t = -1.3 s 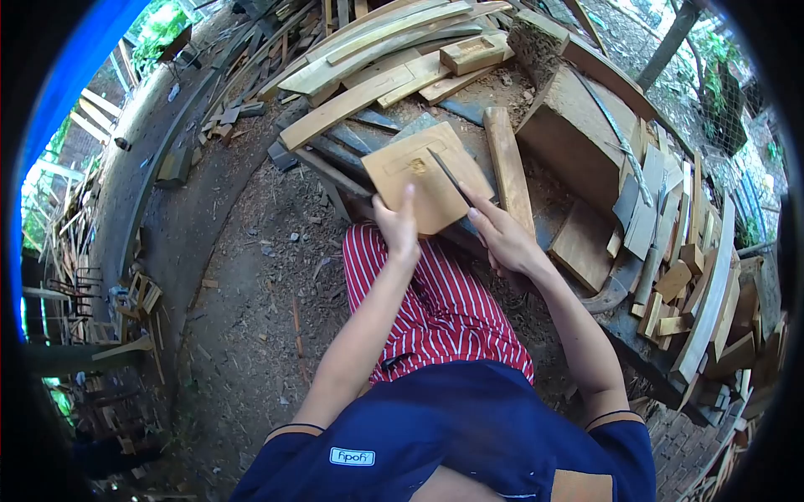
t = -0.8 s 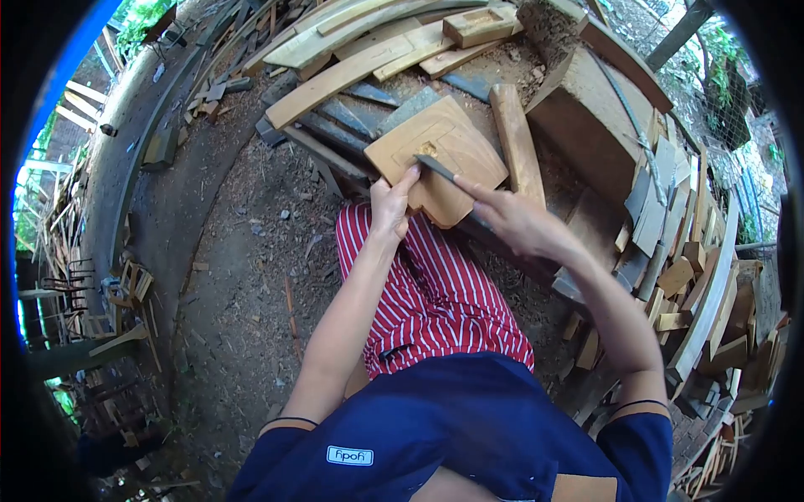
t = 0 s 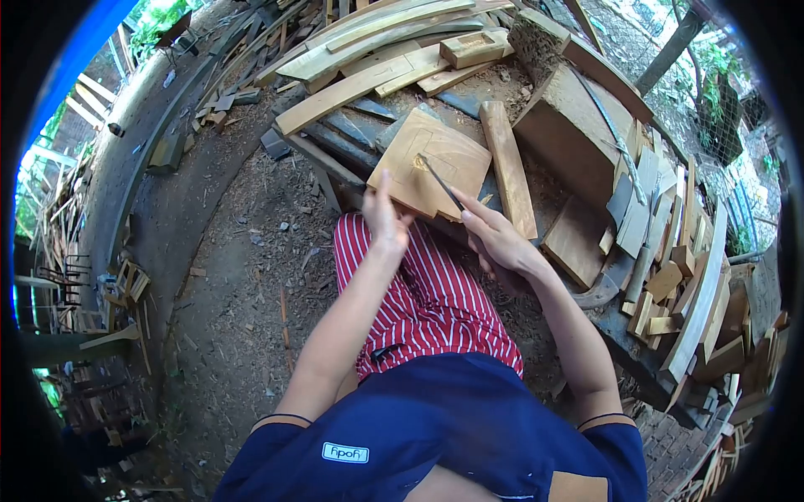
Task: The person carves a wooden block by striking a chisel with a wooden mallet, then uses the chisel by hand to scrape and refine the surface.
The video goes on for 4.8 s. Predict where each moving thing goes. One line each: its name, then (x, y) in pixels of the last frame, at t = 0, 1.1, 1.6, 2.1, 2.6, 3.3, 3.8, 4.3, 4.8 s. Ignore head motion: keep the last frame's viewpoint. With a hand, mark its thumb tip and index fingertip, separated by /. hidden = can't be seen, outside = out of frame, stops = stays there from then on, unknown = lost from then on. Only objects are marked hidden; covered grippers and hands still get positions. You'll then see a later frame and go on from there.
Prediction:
square wooden block with carved recess: (430, 164) (421, 151) (422, 161) (425, 164) (420, 155) (426, 163) (426, 153) (420, 168) (418, 169)
chisel with dark wooden handle: (469, 215) (438, 212) (449, 212) (468, 210) (450, 222) (474, 206) (453, 204) (471, 211) (471, 204)
left hand: (385, 171)/(385, 174) (414, 181)/(407, 180) (398, 173)/(363, 166) (397, 151)/(374, 129) (409, 181)/(368, 166) (405, 125)/(401, 108) (395, 141)/(378, 121) (388, 167)/(353, 154) (402, 152)/(372, 134)
right hand: (468, 211)/(454, 188) (437, 210)/(432, 183) (449, 217)/(440, 193) (469, 219)/(453, 195) (447, 222)/(443, 199) (472, 206)/(458, 185) (450, 197)/(450, 176) (469, 211)/(458, 191) (469, 205)/(459, 184)

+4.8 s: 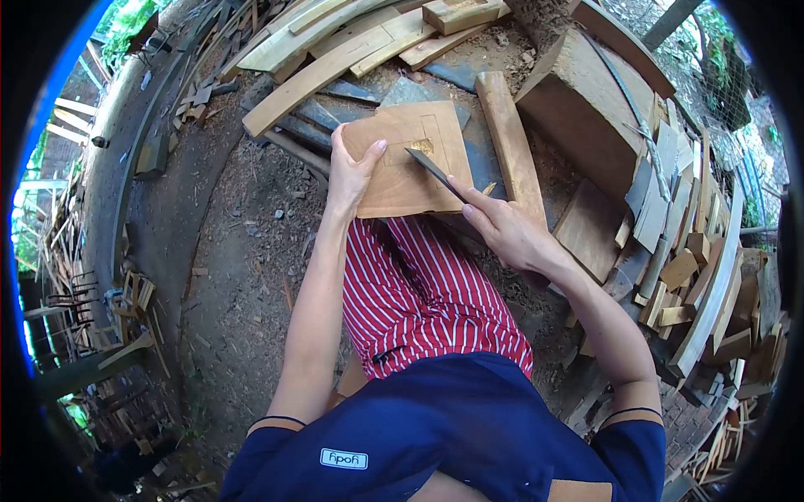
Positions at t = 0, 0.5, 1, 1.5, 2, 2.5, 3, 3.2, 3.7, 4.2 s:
square wooden block with carved recess: (407, 159) (415, 153) (413, 153) (421, 148) (412, 143) (416, 139) (417, 138) (418, 135) (411, 143) (409, 143)
chisel with dark wooden handle: (471, 206) (457, 204) (474, 193) (455, 189) (462, 191) (443, 188) (458, 196) (471, 190) (474, 156) (453, 165)
left hand: (386, 144)/(351, 123) (382, 153)/(340, 148) (379, 141)/(360, 128) (388, 146)/(368, 130) (374, 149)/(380, 152) (399, 147)/(385, 136) (393, 153)/(381, 149) (406, 143)/(380, 135) (398, 150)/(375, 133) (397, 150)/(372, 137)
right hand: (469, 209)/(456, 181) (454, 198)/(442, 176) (466, 194)/(451, 166) (451, 191)/(441, 158) (459, 181)/(443, 161) (437, 185)/(431, 158) (457, 182)/(446, 158) (463, 185)/(452, 156) (476, 173)/(454, 148) (454, 177)/(440, 149)

